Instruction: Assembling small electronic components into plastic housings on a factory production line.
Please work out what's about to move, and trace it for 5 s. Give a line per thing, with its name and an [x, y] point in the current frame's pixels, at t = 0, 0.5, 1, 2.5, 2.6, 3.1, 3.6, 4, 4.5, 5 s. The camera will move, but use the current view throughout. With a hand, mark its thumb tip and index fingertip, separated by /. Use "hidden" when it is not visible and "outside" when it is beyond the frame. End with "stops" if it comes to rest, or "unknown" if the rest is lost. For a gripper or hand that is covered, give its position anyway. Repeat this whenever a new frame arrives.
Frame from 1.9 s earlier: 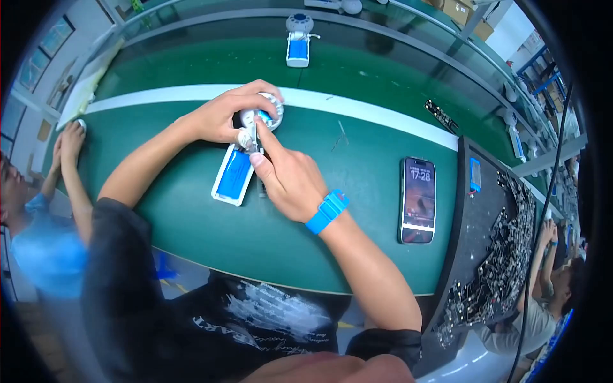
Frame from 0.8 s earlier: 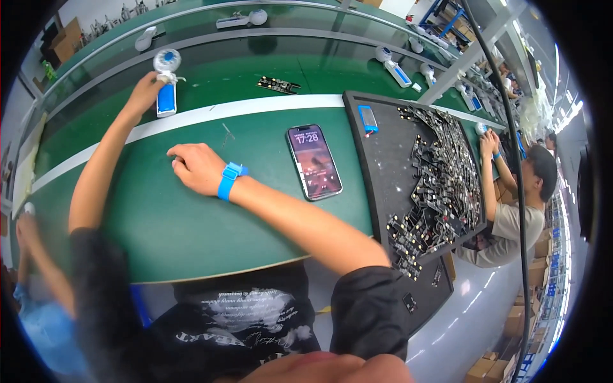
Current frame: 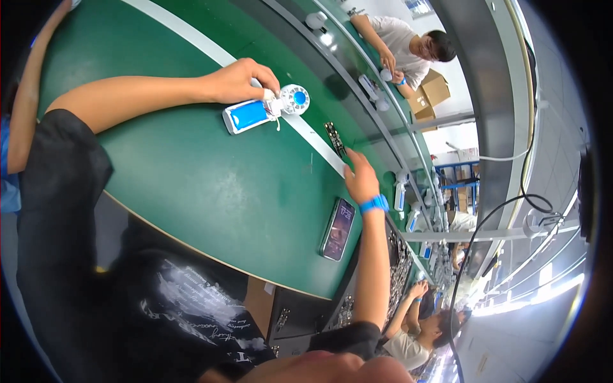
white handheld fan with blue battery: [267, 109] [259, 120] [250, 143] [263, 121] [259, 78] [324, 5] [324, 5] hidden hidden hidden
white handheld fan with blue battery: [400, 191] [400, 191] [400, 191] [400, 191] [400, 191] [400, 191] [336, 114] [258, 129] [237, 171] [262, 149]
black circuit board: [336, 141] [328, 131] [305, 153] [292, 134] [283, 81] hidden hidden hidden hidden hidden
black circuit board: hidden hidden hidden hidden hidden hidden hidden hidden [306, 204] [300, 175]
left hand: [270, 97]/[276, 96] [281, 115]/[288, 116] [281, 135]/[279, 132] [269, 96]/[276, 92] [276, 51]/[270, 51] [355, 78]/[342, 67] [353, 126]/[354, 115] [287, 123]/[289, 119] [273, 155]/[286, 155] [274, 138]/[280, 140]
right hand: [346, 167]/[349, 148] [327, 137]/[327, 120] [307, 152]/[316, 161] [295, 146]/[300, 138] [287, 147]/[298, 137] [274, 139]/[279, 128] [353, 271]/[353, 256] [381, 282]/[383, 275] [290, 204]/[311, 180] [291, 159]/[323, 141]

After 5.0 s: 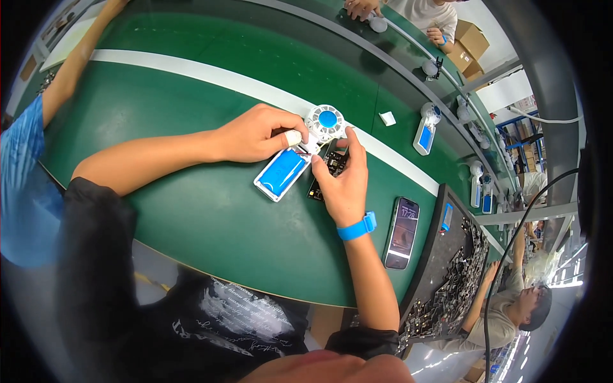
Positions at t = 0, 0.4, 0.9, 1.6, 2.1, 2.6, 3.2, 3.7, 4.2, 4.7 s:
white handheld fan with blue battery: [300, 154] [299, 145] [263, 146] [233, 146] [232, 135] [280, 73] outside hidden hidden hidden
white handheld fan with blue battery: [426, 129] [426, 129] [426, 129] [426, 129] [426, 129] [426, 129] [313, 65] [289, 149] [288, 139] [267, 134]
black circuit board: [329, 172] [326, 177] [324, 152] [278, 145] [270, 132] [292, 65] hidden hidden hidden hidden
black circuit board: hidden hidden hidden hidden hidden hidden hidden [454, 269] [303, 145] [279, 127]
left hand: [289, 140]/[298, 141] [291, 148]/[298, 141] [286, 147]/[290, 141] [280, 137]/[281, 133] [263, 140]/[265, 129] [268, 52]/[264, 55] [332, 64]/[328, 55] [293, 139]/[297, 135] [291, 127]/[296, 124] [266, 106]/[268, 112]
right hand: [318, 157]/[350, 128] [331, 155]/[363, 126] [323, 159]/[340, 137] [297, 153]/[298, 122] [292, 154]/[288, 127] [303, 201]/[317, 162] [440, 312]/[448, 295] [458, 267]/[459, 264] [291, 136]/[321, 110] [291, 131]/[303, 108]

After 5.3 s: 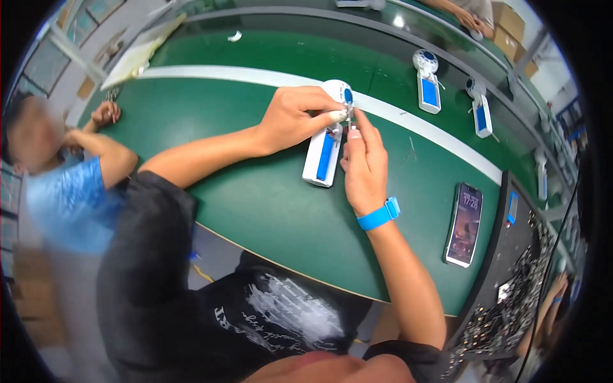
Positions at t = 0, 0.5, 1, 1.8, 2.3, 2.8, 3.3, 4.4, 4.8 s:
white handheld fan with blue battery: [329, 134] [292, 131] [297, 134] [303, 122] [333, 5] [386, 6] hidden hidden hidden
white handheld fan with blue battery: [479, 107] [479, 107] [479, 107] [479, 107] [479, 107] [433, 89] [368, 164] [360, 134] [340, 144]
black circuit board: [349, 132] [356, 136] [360, 139] [302, 102] hidden hidden hidden hidden hidden
black circuit board: hidden hidden hidden hidden hidden hidden hidden [405, 140] [412, 130]
left hand: [334, 111]/[338, 105] [338, 122]/[341, 116] [342, 126]/[341, 122] [300, 95]/[313, 82] [339, 0]/[337, 7] [425, 102]/[446, 78] [369, 163]/[398, 136] [359, 125]/[366, 123] [357, 125]/[358, 120]
right hand: [355, 130]/[355, 110] [357, 130]/[358, 103] [360, 135]/[358, 111] [324, 135]/[322, 108] [331, 140]/[328, 123] [408, 208]/[397, 188] [513, 298]/[511, 274] [400, 127]/[399, 112] [411, 121]/[423, 119]

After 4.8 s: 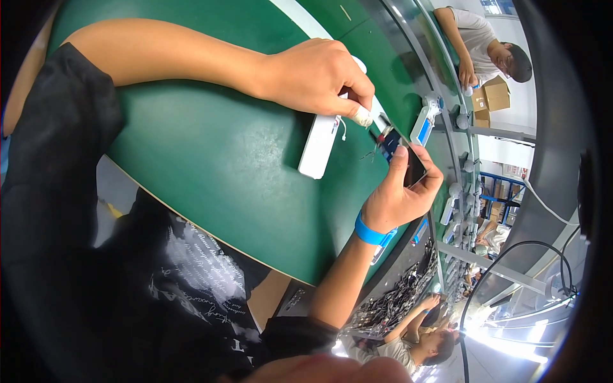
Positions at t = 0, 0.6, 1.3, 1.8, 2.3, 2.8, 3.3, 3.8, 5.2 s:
white handheld fan with blue battery: [328, 124] [318, 128] [349, 134] [323, 9] outside hidden hidden hidden hidden
white handheld fan with blue battery: [425, 123] [425, 123] [425, 123] [425, 123] [356, 15] [335, 102] [325, 116] [307, 91] [302, 111]
black circuit board: [398, 153] [361, 145] [348, 132] hidden hidden hidden hidden hidden hidden
black circuit board: hidden hidden hidden hidden hidden hidden [440, 255] [350, 154] [337, 141]
left hand: [357, 118]/[357, 110] [346, 113]/[345, 103] [332, 82]/[345, 73] outside [401, 42]/[390, 17] [357, 129]/[387, 96] [348, 109]/[352, 107] [347, 96]/[349, 94] [336, 119]/[339, 111]
right hand: [403, 147]/[413, 152] [347, 149]/[360, 160] [338, 139]/[354, 148] [379, 149]/[389, 139] [401, 297]/[412, 283] [408, 285]/[410, 275] [441, 257]/[440, 259] [348, 149]/[375, 139] [337, 144]/[360, 111]

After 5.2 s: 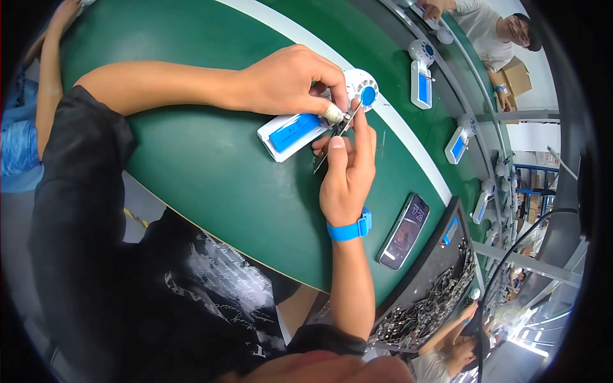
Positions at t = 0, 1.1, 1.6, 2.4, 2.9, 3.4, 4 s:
white handheld fan with blue battery: [316, 119] [319, 115] [323, 118] [312, 113] [314, 97] [420, 10] hidden
white handheld fan with blue battery: [461, 140] [461, 140] [461, 140] [461, 140] [461, 140] [461, 140] [387, 126]
black circuit board: [337, 137] [335, 129] [339, 135] [327, 131] [347, 108] hidden hidden
left hand: [330, 114]/[333, 107] [325, 110]/[334, 103] [330, 112]/[335, 104] [316, 106]/[320, 100] [360, 106]/[363, 93] outside [384, 108]/[396, 72]
right hand: [336, 140]/[355, 103] [331, 137]/[355, 105] [337, 138]/[359, 107] [329, 139]/[346, 106] [344, 131]/[343, 103] [418, 299]/[433, 279] [445, 293]/[445, 281]

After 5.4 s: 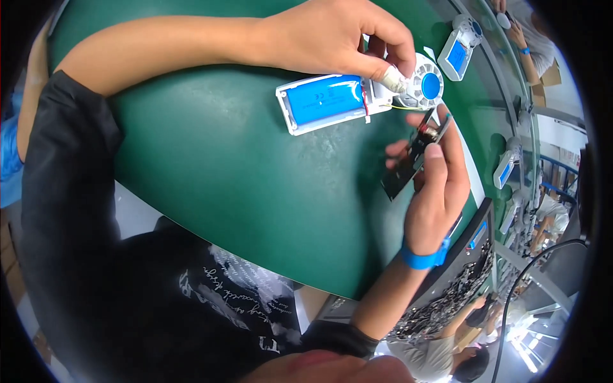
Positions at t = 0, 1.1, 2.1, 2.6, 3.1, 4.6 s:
white handheld fan with blue battery: [362, 95] [344, 107] [425, 60] [483, 18] hidden hidden
white handheld fan with blue battery: [507, 165] [507, 165] [507, 165] [479, 87] [476, 135] [382, 175]
black circuit board: [415, 153] [387, 130] [430, 87] hidden hidden hidden
left hand: [391, 79]/[397, 71] [400, 107]/[408, 98] [473, 70]/[449, 43] [483, 78]/[477, 61] [468, 100]/[482, 91] [409, 125]/[415, 116]
right hand: [409, 144]/[421, 108] [393, 120]/[425, 89] [472, 136]/[461, 99] [426, 92]/[429, 73] [429, 215]/[428, 193] [442, 136]/[461, 105]

